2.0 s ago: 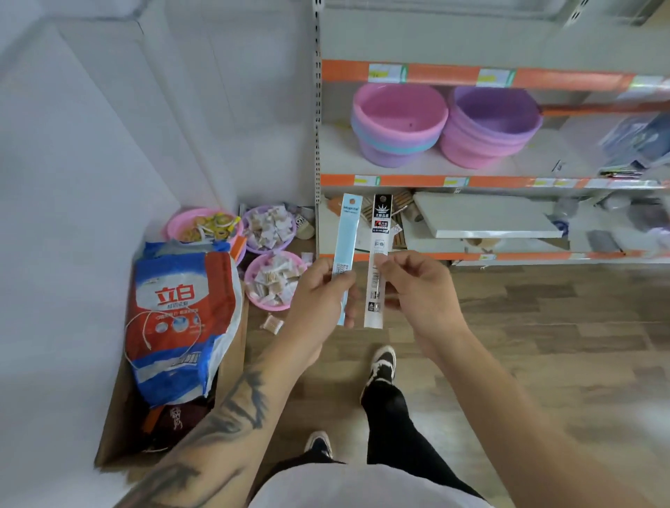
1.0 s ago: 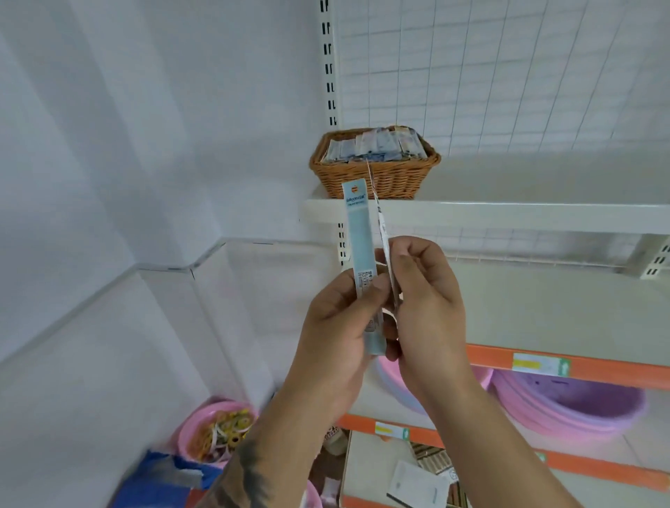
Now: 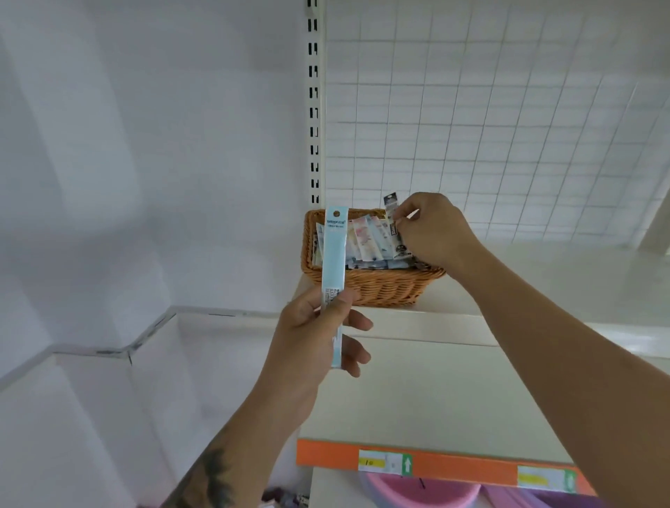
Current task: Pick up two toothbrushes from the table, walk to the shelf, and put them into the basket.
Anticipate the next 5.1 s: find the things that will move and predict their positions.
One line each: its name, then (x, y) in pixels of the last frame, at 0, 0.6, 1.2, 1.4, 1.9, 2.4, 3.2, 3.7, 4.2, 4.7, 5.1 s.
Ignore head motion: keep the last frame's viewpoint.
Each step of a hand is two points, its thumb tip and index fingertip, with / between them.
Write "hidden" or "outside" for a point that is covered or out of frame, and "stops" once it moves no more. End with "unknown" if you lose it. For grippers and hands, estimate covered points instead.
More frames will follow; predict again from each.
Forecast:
light blue toothbrush pack: (333, 283) (340, 272) (348, 233) (340, 213) hidden hidden hidden hidden hidden hidden hidden
left hand: (351, 292)/(352, 287) (325, 288)/(351, 301) (317, 309)/(322, 295) (330, 360)/(312, 311) (332, 367)/(310, 315) (320, 393)/(302, 348) unknown
right hand: (406, 218)/(394, 218) (395, 243)/(392, 244) (349, 266)/(347, 252) (349, 209)/(337, 211) (330, 231)/(329, 228) (346, 338)/(356, 303) unknown

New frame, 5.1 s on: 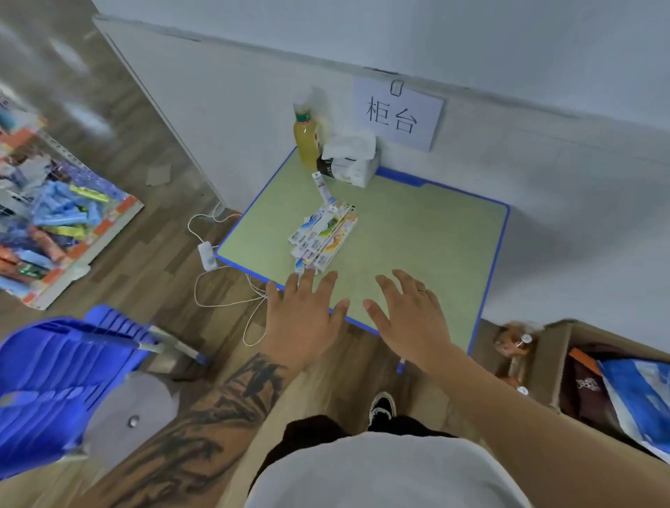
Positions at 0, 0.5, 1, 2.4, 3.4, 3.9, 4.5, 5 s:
green cartoon toothbrush pack: (329, 229) (329, 229) (329, 229) (482, 402) outside hidden hidden hidden
orange cartoon toothbrush pack: (337, 242) (337, 242) (337, 242) (489, 447) outside hidden hidden hidden
left hand: (344, 299)/(330, 272) (331, 253)/(327, 235) (329, 233)/(319, 234) (475, 411)/(469, 396) outside unknown
right hand: (369, 301)/(381, 276) (351, 266)/(362, 269) (337, 237)/(343, 251) (488, 441)/(486, 448) outside unknown

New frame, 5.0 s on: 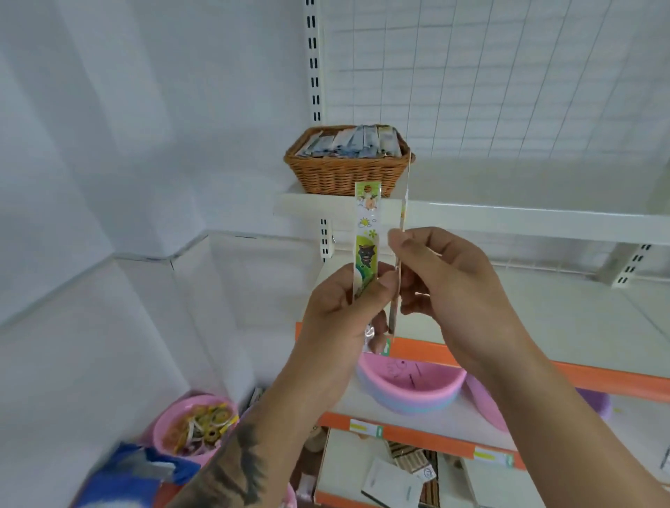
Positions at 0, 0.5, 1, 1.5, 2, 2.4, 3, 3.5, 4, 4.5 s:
green cartoon toothbrush pack: (365, 264) (334, 195) (307, 178) (300, 187) (325, 179) (324, 151) hidden hidden hidden hidden
orange cartoon toothbrush pack: (400, 246) (360, 177) (366, 92) (360, 128) (360, 128) (360, 128) hidden hidden hidden hidden
left hand: (389, 274)/(396, 288) (358, 213)/(365, 214) (315, 183)/(328, 197) (301, 186)/(323, 207) (325, 188)/(333, 193) (297, 176)/(310, 176) (326, 249)/(300, 193) (312, 264)/(300, 222) (207, 473)/(186, 441) outside
right hand: (390, 233)/(393, 259) (372, 203)/(365, 211) (382, 93)/(387, 88) (395, 108)/(384, 116) (329, 206)/(329, 197) (329, 183)/(329, 169) (369, 133)/(361, 131) (352, 215)/(354, 206) (267, 419)/(265, 403) outside

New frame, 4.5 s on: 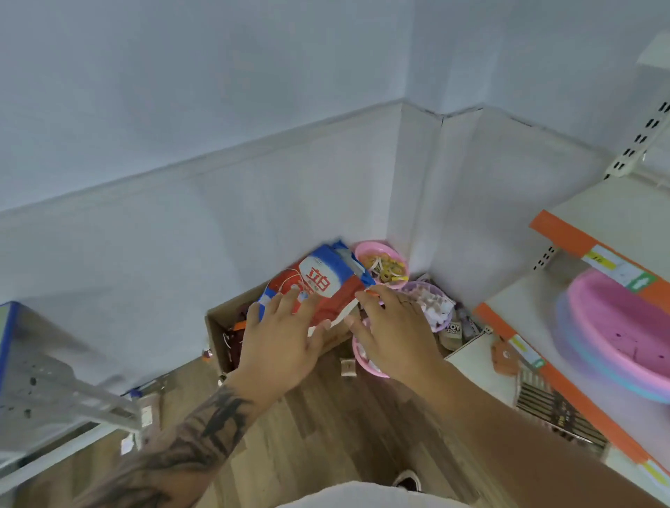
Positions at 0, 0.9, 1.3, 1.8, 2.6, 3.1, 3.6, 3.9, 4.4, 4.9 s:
left hand: (325, 324)/(313, 300) outside outside outside outside outside outside outside outside outside
right hand: (350, 313)/(360, 300) outside outside outside outside outside outside outside outside outside

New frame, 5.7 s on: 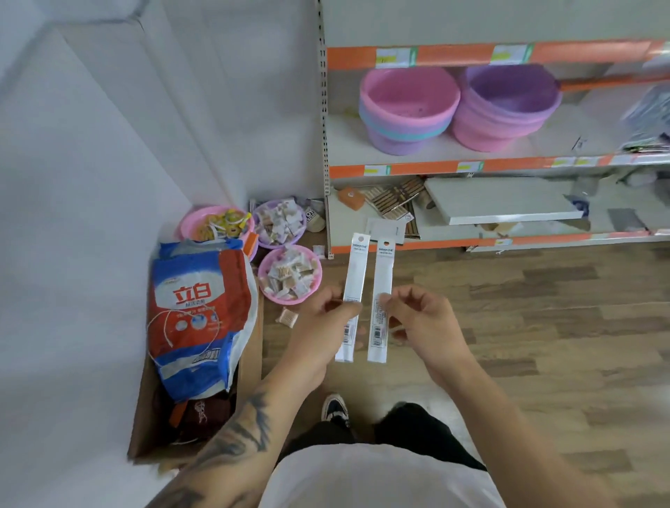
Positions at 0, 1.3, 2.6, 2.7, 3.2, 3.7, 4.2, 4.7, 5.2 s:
white toothbrush pack: (352, 297) outside outside outside outside outside hidden hidden hidden
white toothbrush pack: (381, 301) outside hidden hidden hidden hidden hidden hidden hidden
left hand: (362, 303)/(363, 296) outside outside outside outside outside outside outside (361, 184)/(326, 174)
right hand: (383, 295)/(382, 304) outside outside outside outside outside outside outside (365, 148)/(343, 148)

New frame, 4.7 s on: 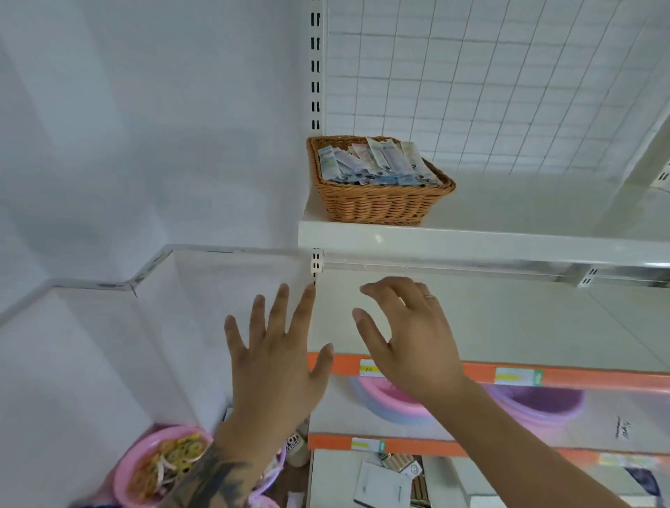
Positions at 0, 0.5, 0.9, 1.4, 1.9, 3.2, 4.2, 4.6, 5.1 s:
left hand: (330, 344)/(305, 294) outside unknown
right hand: (362, 310)/(367, 292) outside outside unknown

